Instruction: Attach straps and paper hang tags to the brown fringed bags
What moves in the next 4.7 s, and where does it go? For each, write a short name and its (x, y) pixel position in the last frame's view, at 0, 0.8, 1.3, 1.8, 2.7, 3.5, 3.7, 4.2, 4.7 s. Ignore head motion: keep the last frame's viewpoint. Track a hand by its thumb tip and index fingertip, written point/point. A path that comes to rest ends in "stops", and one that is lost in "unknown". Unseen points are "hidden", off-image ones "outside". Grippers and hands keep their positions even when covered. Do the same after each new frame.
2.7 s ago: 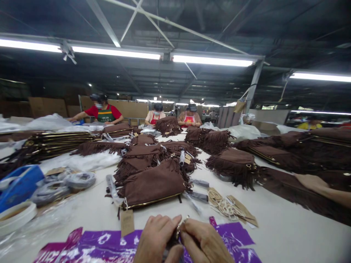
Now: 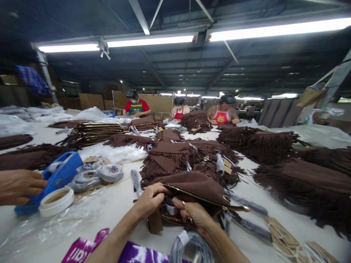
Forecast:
coiled plastic-wrapped strap with gold clasps: (191, 249) (193, 253) (192, 251) (191, 253) (187, 245) (183, 241) (183, 244) (183, 245) (182, 247)
left hand: (163, 198)/(172, 199) (167, 197)/(172, 193) (170, 201)/(175, 203) (166, 205)/(166, 207) (181, 219)/(177, 221) (182, 213)/(177, 214) (183, 211)/(177, 214) (181, 208)/(177, 214) (179, 208)/(174, 216)
right hand: (172, 199)/(180, 208) (180, 208)/(182, 213) (173, 202)/(175, 208) (172, 202)/(172, 209) (189, 193)/(188, 202) (185, 200)/(180, 200) (184, 200)/(181, 205) (184, 201)/(181, 206) (181, 204)/(180, 209)

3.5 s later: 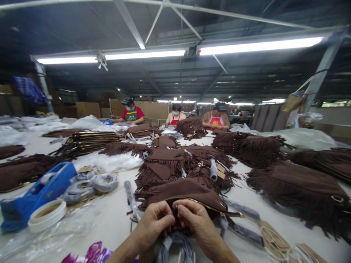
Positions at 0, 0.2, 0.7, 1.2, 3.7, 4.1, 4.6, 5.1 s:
brown fringed bag with gold zipper: (182, 198) (184, 199) (183, 199) (183, 199) (177, 201) (177, 205) (177, 211) (168, 217)
left hand: (175, 220)/(171, 222) (176, 218)/(170, 222) (174, 215)/(170, 222) (173, 215)/(168, 224) (161, 218)/(164, 228) (174, 234)/(183, 238) outside/(216, 235) (199, 231)/(199, 224)
right hand: (178, 207)/(174, 207) (177, 206)/(175, 212) (176, 208)/(174, 213) (174, 211)/(174, 216) unknown

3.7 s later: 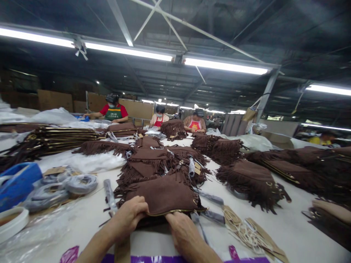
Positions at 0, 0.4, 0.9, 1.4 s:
brown fringed bag with gold zipper: (160, 196) (160, 200) (160, 205) (152, 210)
left hand: (144, 213)/(147, 221) (157, 225)/(165, 226) (205, 238)/(191, 220) (178, 218)/(178, 213)

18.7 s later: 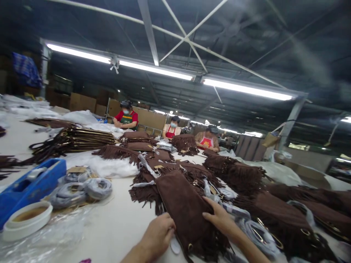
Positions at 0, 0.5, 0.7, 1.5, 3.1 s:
brown fringed bag with gold zipper: (185, 207) (201, 246) (200, 251) (194, 244) (184, 227)
left hand: (171, 232)/(177, 236) (153, 219)/(164, 210) (153, 223)/(160, 221) (163, 238)/(166, 223) (87, 212)/(88, 220)
right hand: (204, 215)/(198, 198) (233, 242)/(217, 233) (212, 227)/(202, 227) outside unknown

